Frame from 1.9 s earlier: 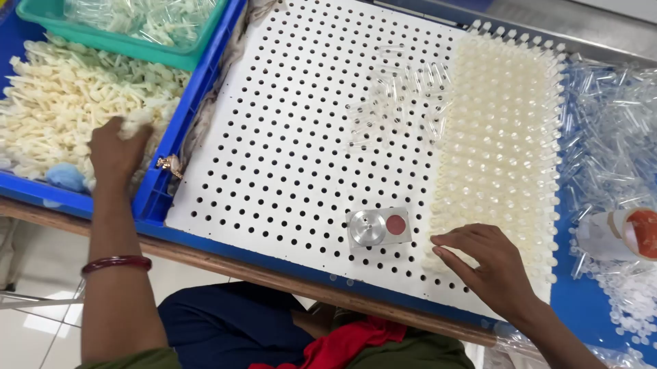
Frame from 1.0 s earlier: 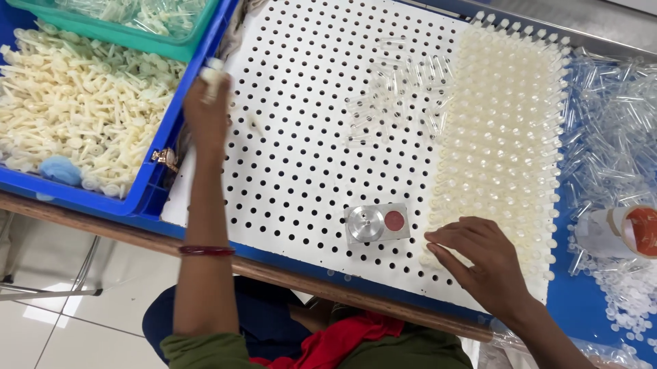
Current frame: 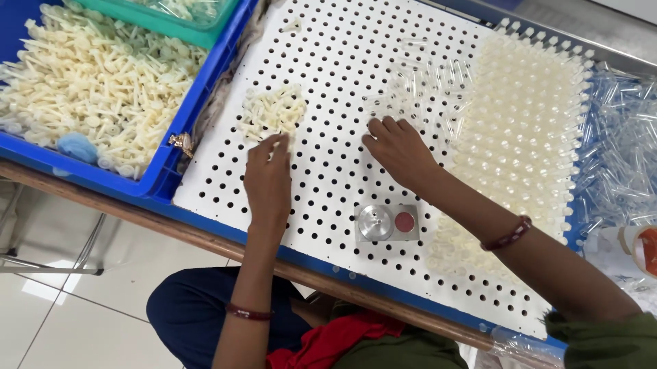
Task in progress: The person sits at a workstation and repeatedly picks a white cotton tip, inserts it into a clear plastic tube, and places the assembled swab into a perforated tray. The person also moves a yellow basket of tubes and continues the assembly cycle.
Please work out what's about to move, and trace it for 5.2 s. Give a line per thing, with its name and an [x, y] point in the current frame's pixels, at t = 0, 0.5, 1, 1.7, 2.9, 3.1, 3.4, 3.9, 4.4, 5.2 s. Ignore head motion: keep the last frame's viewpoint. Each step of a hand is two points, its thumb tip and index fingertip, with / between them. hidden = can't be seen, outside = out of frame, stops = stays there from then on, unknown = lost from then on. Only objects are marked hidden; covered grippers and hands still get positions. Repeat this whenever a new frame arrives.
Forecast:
clear plastic tube: hidden [418, 214] [414, 218] [402, 243] hidden hidden hidden hidden hidden hidden
white tip: hidden hidden [311, 227] [382, 245] hidden hidden hidden hidden hidden hidden
clear plastic tube: hidden hidden hidden hidden hidden [424, 190] [417, 212] [432, 221] [430, 233] hidden
white tip: hidden hidden hidden hidden [273, 152] [279, 160] [316, 186] [384, 234] [411, 239] hidden
left hand: [283, 157]/[280, 137] [295, 189]/[293, 184] [304, 246]/[311, 231] [375, 247]/[381, 238] [272, 179]/[275, 151] [294, 181]/[293, 161] [322, 213]/[316, 202] [381, 243]/[380, 224] [404, 253]/[411, 236] [287, 165]/[291, 141]
right hand: [388, 150]/[373, 138] [424, 221]/[423, 198] [419, 228]/[416, 205] [409, 250]/[408, 233] [386, 143]/[375, 128] [415, 198]/[416, 178] [418, 221]/[418, 199] [432, 232]/[431, 214] [432, 237]/[430, 226] [411, 148]/[421, 141]

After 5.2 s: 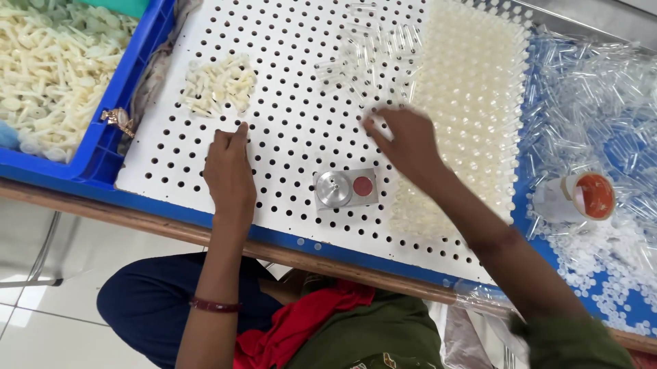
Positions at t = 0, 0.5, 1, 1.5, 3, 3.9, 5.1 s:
clear plastic tube: [368, 120] [373, 167] [371, 185] [376, 199] hidden hidden hidden
white tip: hidden hidden [323, 207] [359, 201] hidden hidden hidden
clear plastic tube: hidden hidden hidden hidden [375, 148] [370, 179] [506, 256]
left hand: [239, 151]/[241, 126] [265, 211]/[269, 207] [317, 219]/[319, 211] [354, 210]/[358, 198] [256, 129]/[247, 113] [285, 194]/[287, 183] [260, 151]/[248, 125]
right hand: [364, 124]/[373, 118] [381, 173]/[379, 159] [378, 197]/[371, 178] [388, 208]/[387, 193] [376, 161]/[378, 149] [380, 190]/[370, 172] [507, 257]/[513, 247]

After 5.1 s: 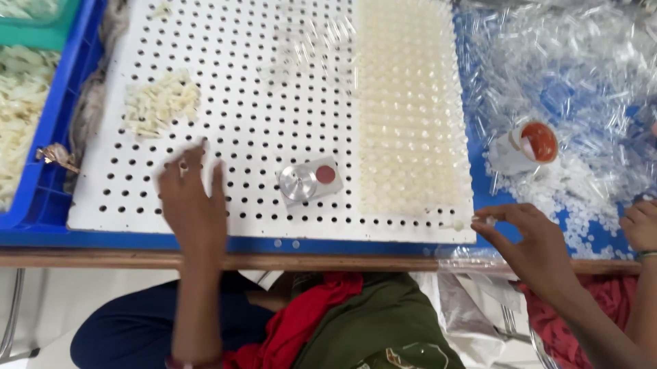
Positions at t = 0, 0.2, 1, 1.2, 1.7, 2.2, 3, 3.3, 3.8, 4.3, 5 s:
clear plastic tube: [476, 221] [449, 214] hidden hidden hidden hidden hidden hidden hidden hidden hidden
white tip: [454, 225] [441, 214] hidden hidden hidden hidden hidden hidden hidden hidden hidden
clear plastic tube: hidden hidden hidden hidden [346, 140] [333, 183] [336, 198] [350, 198] [461, 201] hidden hidden
white tip: hidden hidden hidden hidden hidden hidden [316, 203] [334, 202] [447, 205] hidden hidden
white tip: hidden hidden hidden hidden hidden [218, 132] [218, 132] [218, 132] [218, 132] [218, 132] [237, 129]
left hand: [218, 169]/[199, 144] [216, 153]/[175, 122] [188, 145]/[173, 133] [184, 141]/[179, 144] [204, 177]/[207, 154] [241, 240]/[249, 217] [315, 217]/[313, 201] [328, 215]/[330, 202] [252, 193]/[248, 178] [237, 193]/[234, 179] [235, 141]/[235, 129]
right hand: [477, 223]/[481, 212] [446, 218]/[449, 207] [323, 116]/[325, 113] [287, 128]/[296, 117] [337, 149]/[338, 142] [341, 192]/[327, 172] [352, 199]/[343, 188] [354, 200]/[349, 188] [465, 210]/[468, 200] [340, 128]/[338, 117] [331, 172]/[326, 159]

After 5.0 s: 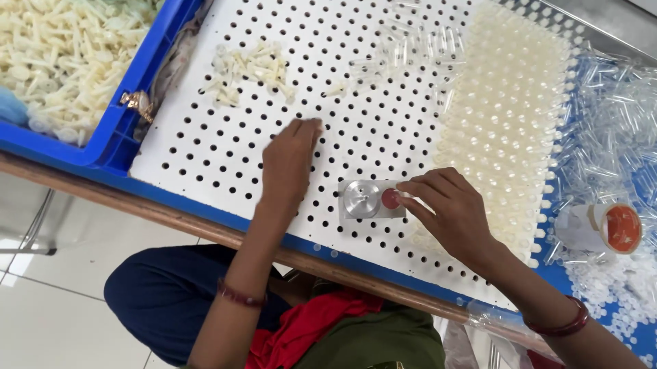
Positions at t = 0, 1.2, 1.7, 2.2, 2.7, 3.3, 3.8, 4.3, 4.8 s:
clear plastic tube: [401, 195] [531, 284] hidden hidden hidden hidden hidden hidden hidden
clear plastic tube: hidden hidden hidden [423, 154] [402, 203] [409, 215] [408, 215] hidden hidden
white tip: [336, 90] hidden hidden hidden [321, 210] [386, 225] [396, 227] hidden hidden
left hand: [312, 137]/[316, 125] [326, 116]/[325, 82] [308, 121]/[314, 115] [284, 209]/[288, 203] [321, 221]/[326, 212] [383, 226]/[389, 213] [385, 229]/[392, 218] [304, 122]/[297, 89] [293, 112]/[288, 108]
right hand: [404, 202]/[403, 187] [523, 291]/[527, 277] [516, 236]/[529, 218] [411, 157]/[412, 130] [404, 218]/[400, 193] [416, 226]/[409, 213] [413, 225]/[409, 213] [418, 275]/[422, 259] [428, 107]/[441, 100]

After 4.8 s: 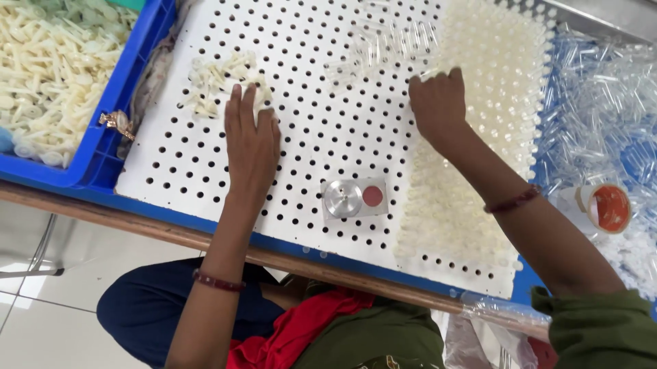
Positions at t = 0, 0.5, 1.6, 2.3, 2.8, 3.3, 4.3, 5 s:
clear plastic tube: [427, 75] [389, 196] [447, 226] hidden hidden hidden hidden hidden
white tip: hidden [296, 185] [421, 227] hidden hidden hidden hidden hidden
clear plastic tube: hidden hidden hidden [364, 126] [398, 165] [379, 198] [395, 221] hidden
white tip: hidden hidden hidden [258, 111] [293, 156] [331, 205] [379, 226] hidden
left hand: [272, 116]/[266, 113] [293, 198]/[296, 189] [354, 222]/[354, 207] [276, 125]/[266, 100] [253, 159]/[263, 120] [328, 211]/[327, 197] [369, 233]/[376, 221] [285, 116]/[277, 87]
right hand: [411, 102]/[423, 94] [395, 206]/[391, 186] [445, 234]/[446, 219] [361, 139]/[362, 125] [398, 170]/[393, 155] [381, 208]/[374, 186] [402, 228]/[396, 217] [423, 250]/[423, 231]

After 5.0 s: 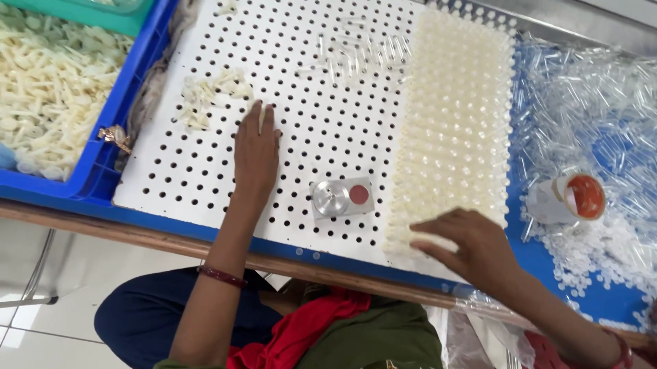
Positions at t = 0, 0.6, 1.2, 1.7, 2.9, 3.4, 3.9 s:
clear plastic tube: hidden [322, 91] [370, 198] [367, 212] hidden hidden hidden
white tip: hidden hidden [325, 207] [349, 214] hidden hidden hidden
clear plastic tube: hidden hidden hidden hidden [336, 90] [362, 127] [374, 190]
white tip: hidden hidden [259, 141] [259, 141] [269, 160] [274, 186] [297, 192]
left hand: [277, 132]/[268, 106] [267, 173]/[272, 149] [319, 220]/[323, 208] [342, 221]/[347, 208] [260, 172]/[267, 155] [275, 204]/[277, 192] [280, 213]/[290, 198]
right hand: [415, 249]/[414, 231] [328, 104]/[311, 78] [374, 209]/[371, 189] [377, 216]/[375, 202] [328, 93]/[330, 84] [360, 132]/[357, 120] [379, 199]/[374, 184]

